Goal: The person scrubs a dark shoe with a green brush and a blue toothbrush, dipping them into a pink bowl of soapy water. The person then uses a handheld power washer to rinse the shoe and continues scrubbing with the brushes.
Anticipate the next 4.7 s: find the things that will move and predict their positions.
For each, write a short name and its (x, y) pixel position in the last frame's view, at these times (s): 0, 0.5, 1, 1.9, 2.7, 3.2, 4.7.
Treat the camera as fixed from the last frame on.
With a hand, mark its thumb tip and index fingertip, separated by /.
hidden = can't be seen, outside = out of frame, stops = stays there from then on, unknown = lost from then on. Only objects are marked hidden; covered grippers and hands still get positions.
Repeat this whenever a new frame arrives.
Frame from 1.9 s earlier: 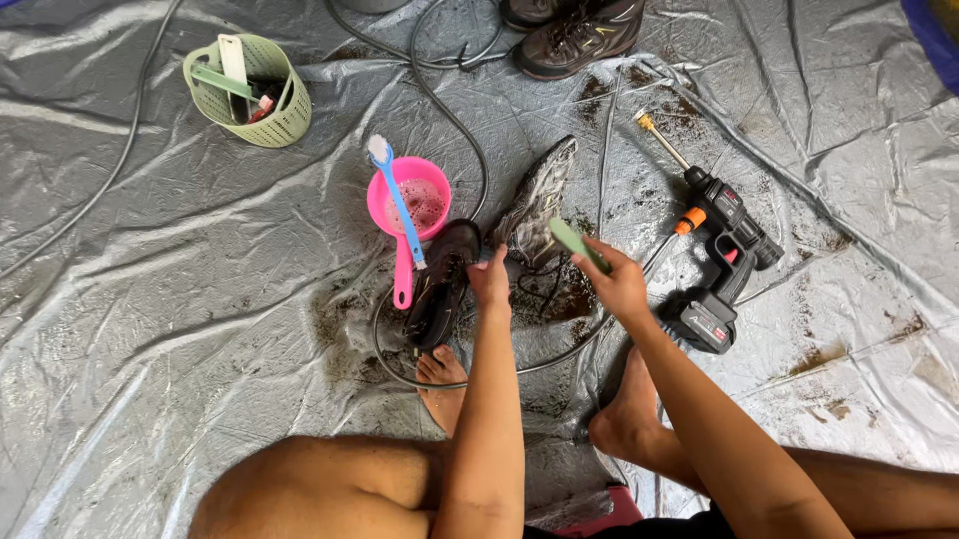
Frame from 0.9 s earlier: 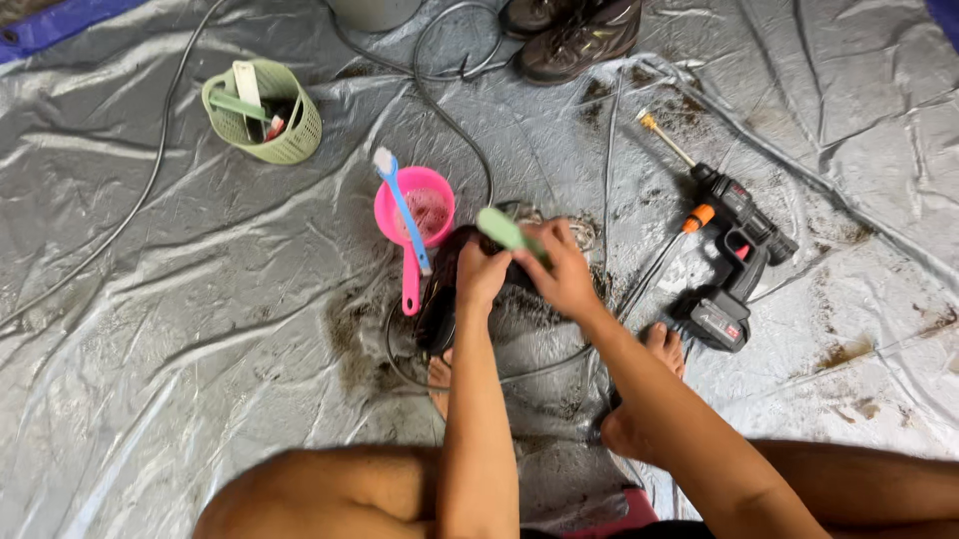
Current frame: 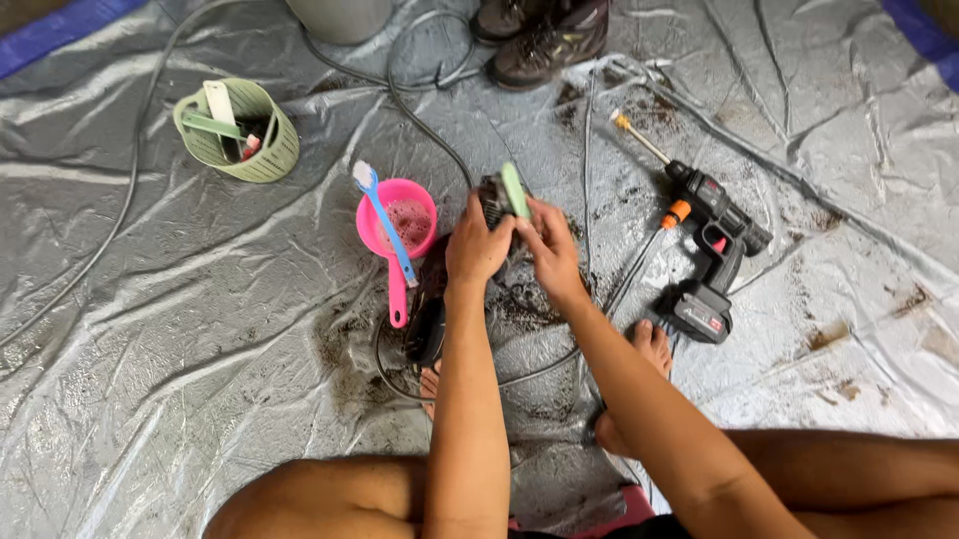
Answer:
green scrub brush: (515, 195) (548, 231) (539, 212) (546, 215) (558, 169) (545, 208) (530, 256)
soapy dark hiking boot: (502, 225) (510, 228) (508, 225) (522, 224) (531, 216) (513, 233) (496, 240)
left hand: (509, 211)/(476, 193) (515, 215)/(472, 192) (518, 218)/(476, 188) (547, 240)/(488, 186) (554, 237)/(504, 188) (510, 190)/(503, 167) (482, 211)/(449, 193)
right hand: (516, 220)/(520, 200) (539, 236)/(552, 220) (533, 234)/(539, 209) (557, 231)/(556, 204) (560, 196)/(556, 183) (556, 228)/(552, 201) (527, 281)/(533, 261)

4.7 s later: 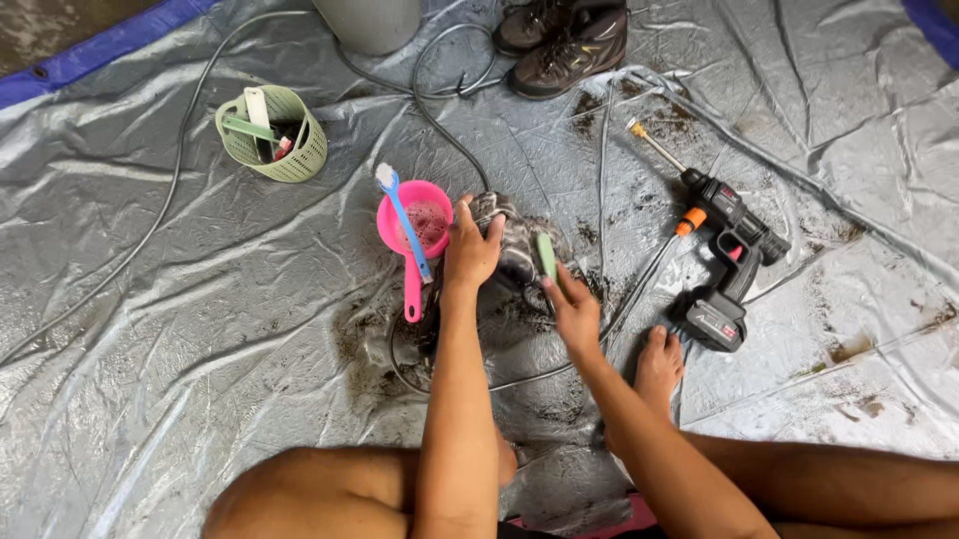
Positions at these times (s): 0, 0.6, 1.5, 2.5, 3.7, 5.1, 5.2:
green scrub brush: (547, 259) (545, 246) (543, 266) (572, 229) (553, 185) (594, 151) (597, 163)
soapy dark hiking boot: (514, 243) (519, 256) (555, 287) (548, 229) (548, 212) (599, 215) (606, 220)
left hand: (501, 214)/(471, 196) (502, 233)/(473, 215) (546, 281)/(524, 290) (551, 286)/(530, 256) (589, 244)/(484, 168) (598, 248)/(541, 175) (601, 248)/(544, 179)
right hand: (542, 283)/(550, 265) (545, 272)/(554, 252) (549, 280)/(553, 259) (590, 259)/(579, 228) (576, 201)/(564, 157) (636, 165)/(623, 127) (626, 180)/(615, 141)

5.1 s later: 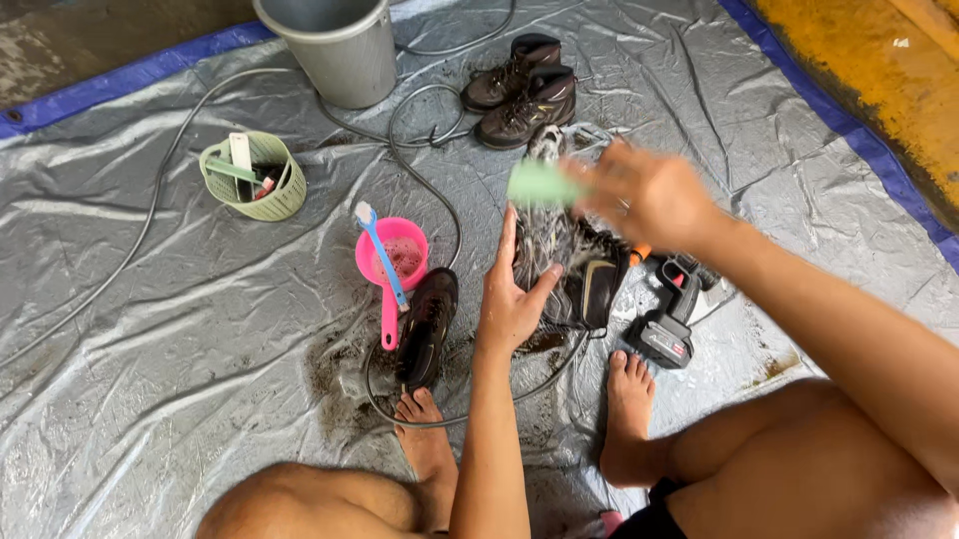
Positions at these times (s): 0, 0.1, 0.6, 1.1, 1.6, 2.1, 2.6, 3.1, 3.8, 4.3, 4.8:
green scrub brush: (551, 186) (555, 196) (541, 226) (536, 248) (571, 155) (537, 213) (541, 189) (557, 178) (553, 180) (554, 159) (566, 172)
soapy dark hiking boot: (557, 240) (564, 244) (555, 245) (548, 249) (569, 247) (544, 261) (540, 265) (543, 274) (538, 259) stops
left hand: (558, 267)/(508, 206) (560, 267)/(511, 210) (553, 270)/(512, 223) (550, 273)/(504, 231) (560, 268)/(523, 207) (565, 265)/(490, 207) (540, 257)/(488, 207) (545, 264)/(493, 212) (535, 260)/(486, 209) (540, 261)/(492, 203) (533, 261)/(503, 206)
right hand: (585, 197)/(574, 167) (579, 209)/(568, 178) (564, 234)/(550, 207) (565, 230)/(552, 222) (583, 196)/(572, 153) (559, 231)/(534, 201) (567, 211)/(545, 196) (583, 203)/(555, 197) (589, 197)/(560, 185) (579, 197)/(552, 179) (577, 204)/(556, 175)

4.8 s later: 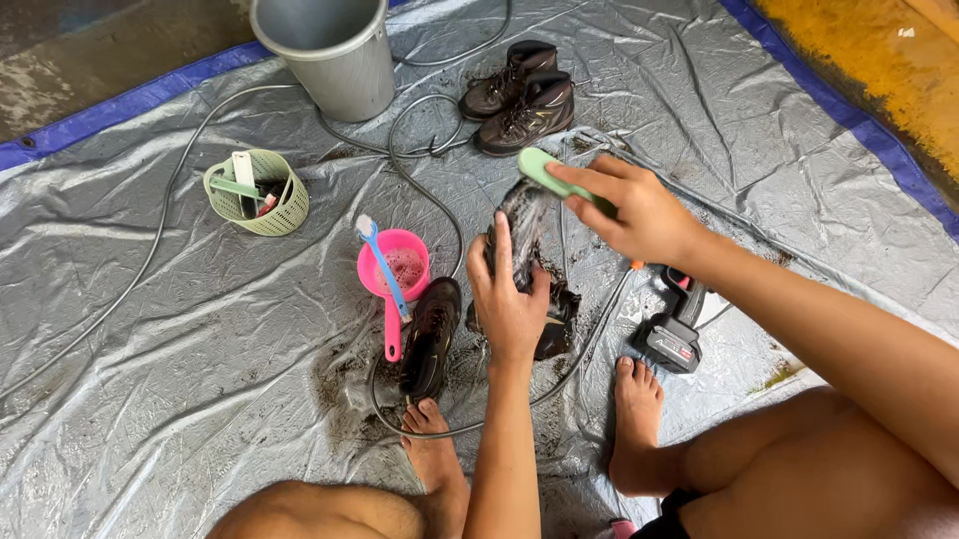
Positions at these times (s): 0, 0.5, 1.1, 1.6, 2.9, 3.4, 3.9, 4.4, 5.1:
green scrub brush: (557, 177) (577, 196) (551, 244) (538, 249) (547, 228) (541, 247) (548, 227) (531, 244) (526, 257)
soapy dark hiking boot: (527, 266) (512, 253) (514, 255) (529, 266) (530, 289) (518, 271) (521, 275) (518, 279) (524, 286)
left hand: (529, 266)/(497, 213) (513, 270)/(511, 228) (517, 259)/(503, 215) (531, 261)/(509, 220) (517, 259)/(469, 203) (504, 244)/(452, 203) (503, 251)/(460, 220) (498, 251)/(456, 225) (500, 251)/(459, 233)
right hand: (570, 208)/(548, 180) (589, 227)/(564, 205) (577, 255)/(558, 240) (566, 260)/(536, 242) (565, 236)/(538, 221) (571, 249)/(541, 244) (579, 254)/(550, 249) (556, 268)/(538, 258) (548, 275)/(529, 265)

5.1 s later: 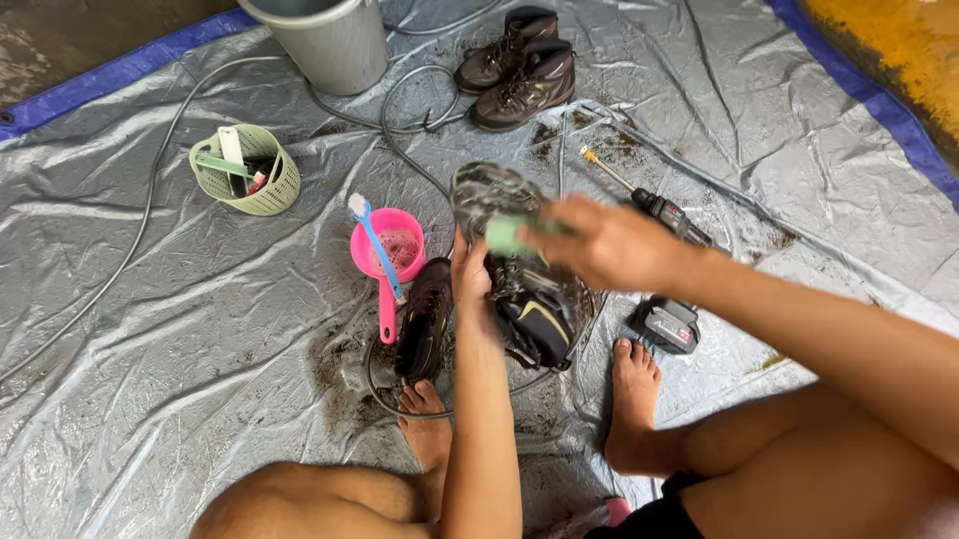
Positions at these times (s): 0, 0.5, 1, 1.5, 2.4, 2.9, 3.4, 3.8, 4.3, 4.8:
green scrub brush: (526, 235) (510, 284) (507, 303) (530, 312) (549, 214) (549, 212) (558, 231) (529, 197) (523, 190) (511, 174)
soapy dark hiking boot: (524, 265) (514, 259) (506, 259) (502, 266) (542, 270) (542, 263) (524, 261) (538, 272) (536, 272) (531, 267)
left hand: (499, 229)/(457, 209) (490, 232)/(463, 222) (486, 227)/(453, 223) (491, 231)/(485, 229) (484, 213)/(484, 208) (572, 238)/(463, 192) (555, 249)/(441, 188) (573, 260)/(467, 194) (574, 269)/(468, 191) (566, 278)/(474, 187)
right hand: (549, 254)/(529, 244) (540, 300)/(515, 285) (536, 310)/(510, 299) (561, 318)/(535, 314) (574, 238)/(557, 215) (572, 233)/(556, 213) (576, 251)/(557, 235) (555, 224)/(537, 206) (543, 220)/(522, 204) (530, 207)/(512, 188)

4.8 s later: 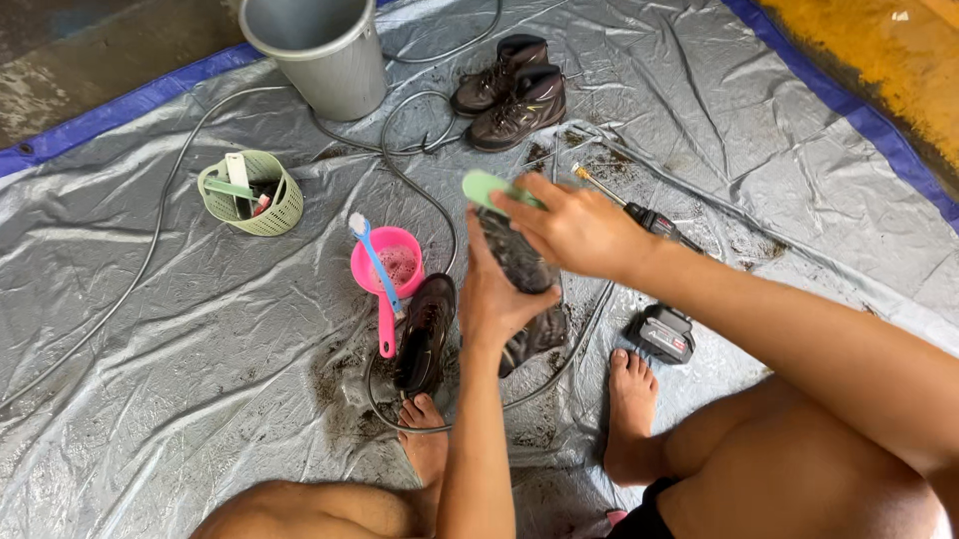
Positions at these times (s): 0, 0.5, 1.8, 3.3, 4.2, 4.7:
green scrub brush: (501, 193) (503, 196) (527, 268) (528, 232) (563, 191) (509, 265)
soapy dark hiking boot: (523, 281) (522, 265) (499, 292) (479, 279) (472, 280) (493, 272)
left hand: (557, 292)/(468, 206) (549, 288)/(475, 208) (465, 233)/(429, 240) (402, 236)/(434, 242) (395, 244)/(427, 240) (445, 236)/(459, 221)
right hand: (519, 224)/(502, 206) (519, 226)/(502, 209) (553, 292)/(525, 275) (544, 260)/(527, 254) (568, 238)/(559, 219) (526, 277)/(504, 265)

